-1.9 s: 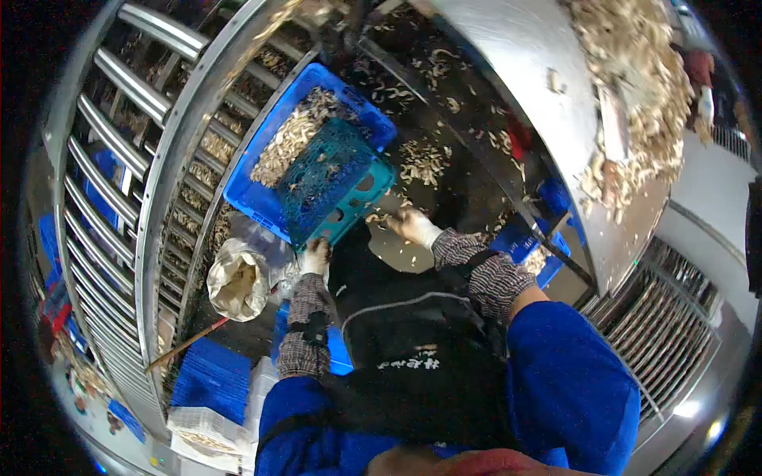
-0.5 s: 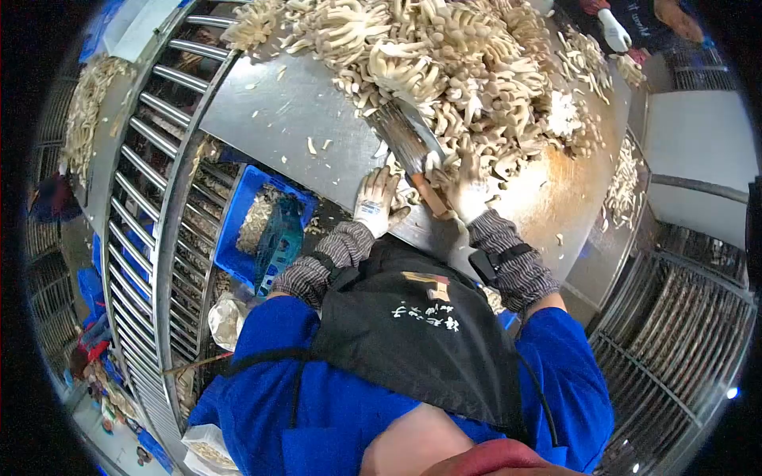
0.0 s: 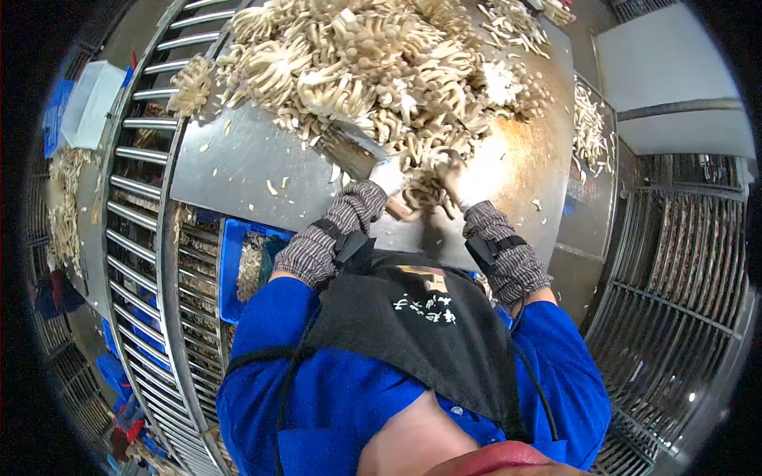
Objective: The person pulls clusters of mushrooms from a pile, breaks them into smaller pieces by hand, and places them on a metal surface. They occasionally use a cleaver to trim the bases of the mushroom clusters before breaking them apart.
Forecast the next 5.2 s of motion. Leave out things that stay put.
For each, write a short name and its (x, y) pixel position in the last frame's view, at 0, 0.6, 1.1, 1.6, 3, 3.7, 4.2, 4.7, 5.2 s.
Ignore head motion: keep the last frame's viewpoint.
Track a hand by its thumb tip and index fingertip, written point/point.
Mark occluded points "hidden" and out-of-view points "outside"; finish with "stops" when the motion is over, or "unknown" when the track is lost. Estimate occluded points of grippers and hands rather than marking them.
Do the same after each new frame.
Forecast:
left hand: (411, 172)/(409, 152) (470, 169)/(473, 150) (488, 168)/(473, 164) (465, 134)/(461, 123) (479, 181)/(470, 168) (461, 162)/(442, 165) (497, 200)/(478, 176) (476, 183)/(462, 167) (476, 177)/(462, 169)
right hand: (438, 165)/(447, 154) (490, 158)/(483, 156) (498, 165)/(491, 159) (488, 128)/(495, 126) (489, 167)/(487, 160) (526, 210)/(520, 202) (511, 194)/(504, 186) (565, 268)/(565, 269) (516, 185)/(509, 178)

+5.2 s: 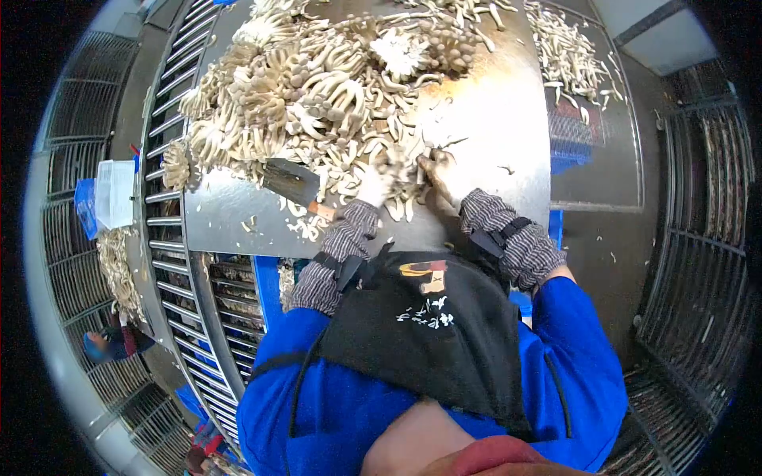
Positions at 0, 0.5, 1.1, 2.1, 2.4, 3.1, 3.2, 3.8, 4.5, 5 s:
cleaver with wooden handle: (295, 184) (295, 184) (295, 184) (297, 186) (289, 189) (245, 222) (234, 223) (241, 222) stops
left hand: (396, 165)/(389, 159) (364, 160)/(356, 157) (393, 162)/(386, 155) (287, 184)/(271, 197) (260, 198)/(268, 200) (230, 232)/(225, 235) (233, 232)/(215, 241) (357, 170)/(342, 148) (417, 209)/(410, 184) (427, 186)/(431, 170)
right hand: (417, 163)/(419, 155) (400, 125)/(409, 124) (515, 185)/(509, 188) (374, 160)/(364, 145) (303, 169)/(294, 160) (300, 145)/(312, 140) (315, 148)/(333, 137) (553, 252)/(553, 254) (409, 200)/(409, 177) (563, 247)/(561, 253)

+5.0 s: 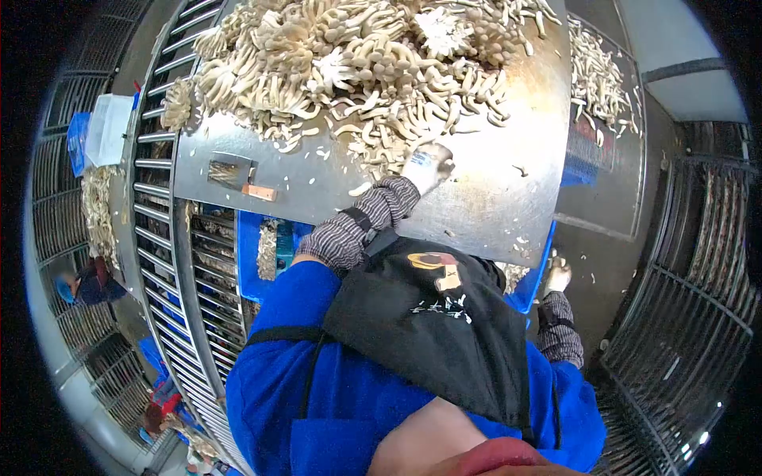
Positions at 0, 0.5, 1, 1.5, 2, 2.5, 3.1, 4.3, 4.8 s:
mushroom cluster with long curved stems: (383, 65) (383, 65) (383, 65) (383, 65) (383, 65) (383, 65) (389, 56) (407, 198) (407, 198)
left hand: (444, 170)/(451, 155) (370, 144)/(354, 121) (365, 152)/(365, 145) (313, 140)/(301, 125) (357, 131)/(348, 128) (380, 141)/(375, 132) (398, 38)/(383, 21) (412, 137)/(415, 123) (408, 158)/(401, 149)
right hand: (557, 257)/(553, 263) (435, 190)/(429, 170) (404, 149)/(409, 123) (526, 202)/(525, 198) (520, 209)/(523, 201) (458, 165)/(469, 150) (562, 252)/(561, 256) (454, 136)/(449, 135) (447, 155)/(461, 137)

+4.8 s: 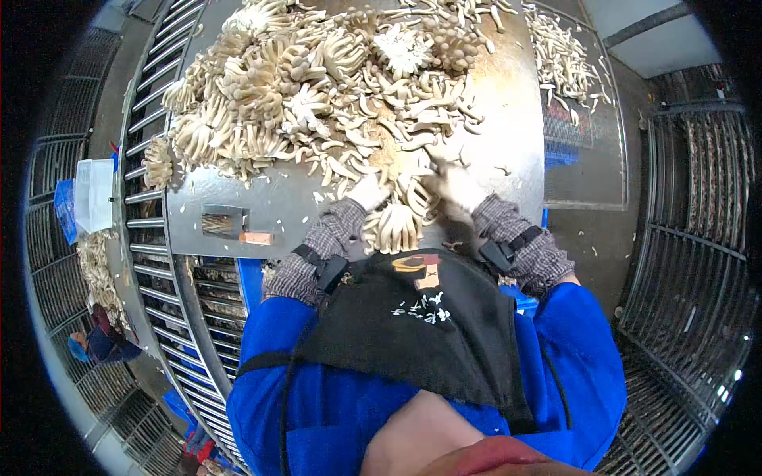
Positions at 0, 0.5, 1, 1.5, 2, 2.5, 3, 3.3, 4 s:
mushroom cluster with long curved stems: (396, 226) (396, 226) (396, 226) (397, 217) (391, 206) (391, 206) (391, 206) (391, 206) (419, 210)
left hand: (393, 182)/(385, 173) (388, 170)/(392, 164) (381, 159)/(386, 157) (346, 138)/(343, 140) (371, 155)/(369, 150) (390, 150)/(383, 138) (364, 141)/(365, 140) (349, 137)/(337, 127) (412, 224)/(420, 199)
right hand: (430, 172)/(440, 151) (414, 170)/(410, 155) (399, 167)/(403, 161) (408, 204)/(391, 180) (426, 177)/(424, 152) (397, 140)/(403, 135) (414, 122)/(417, 122) (417, 192)/(416, 178) (456, 175)/(456, 168)

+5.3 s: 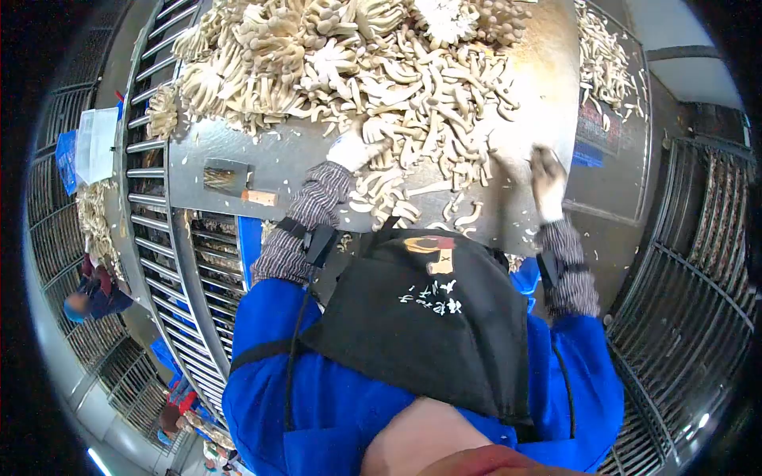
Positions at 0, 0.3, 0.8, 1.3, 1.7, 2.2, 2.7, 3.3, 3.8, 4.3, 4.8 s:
mushroom cluster with white base: (332, 63) (332, 63) (332, 63) (332, 63) (332, 63) (332, 63) (332, 63) (326, 64) (342, 48) (376, 105) (417, 105)
left hand: (383, 145)/(363, 119) (381, 134)/(368, 120) (348, 143)/(344, 132) (338, 153)/(336, 135) (350, 158)/(342, 145) (381, 185)/(369, 161) (425, 119)/(410, 99) (315, 91)/(300, 68) (344, 68)/(329, 41) (376, 110)/(363, 89) (412, 117)/(419, 113)
right hand: (535, 158)/(535, 152) (554, 251)/(554, 257) (422, 140)/(420, 130) (391, 103)/(402, 98) (486, 156)/(486, 145) (565, 259)/(571, 254) (392, 217)/(376, 212) (332, 96)/(345, 85) (467, 122)/(466, 113) (548, 226)/(557, 215) (436, 138)/(435, 119)

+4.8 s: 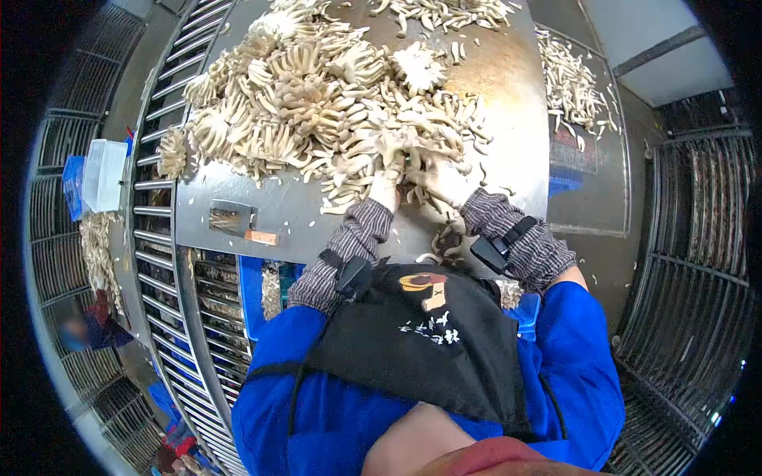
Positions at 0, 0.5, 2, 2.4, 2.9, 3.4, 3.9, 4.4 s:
mushroom cluster with white base: (399, 145) (408, 144) (405, 181) (403, 187) (386, 183) (366, 171) stops
left hand: (395, 156)/(401, 153) (391, 150)/(397, 146) (397, 168)/(395, 167) (393, 169)/(387, 161) (378, 171)/(373, 169) (362, 174)/(366, 159) (357, 176)/(361, 162) (350, 176)/(351, 168)
right hand: (415, 170)/(413, 155) (424, 154)/(432, 144) (413, 168)/(417, 166) (413, 170)/(413, 171) (393, 169)/(397, 159) (371, 172)/(373, 145) (369, 175)/(365, 155) (362, 171)/(361, 155)

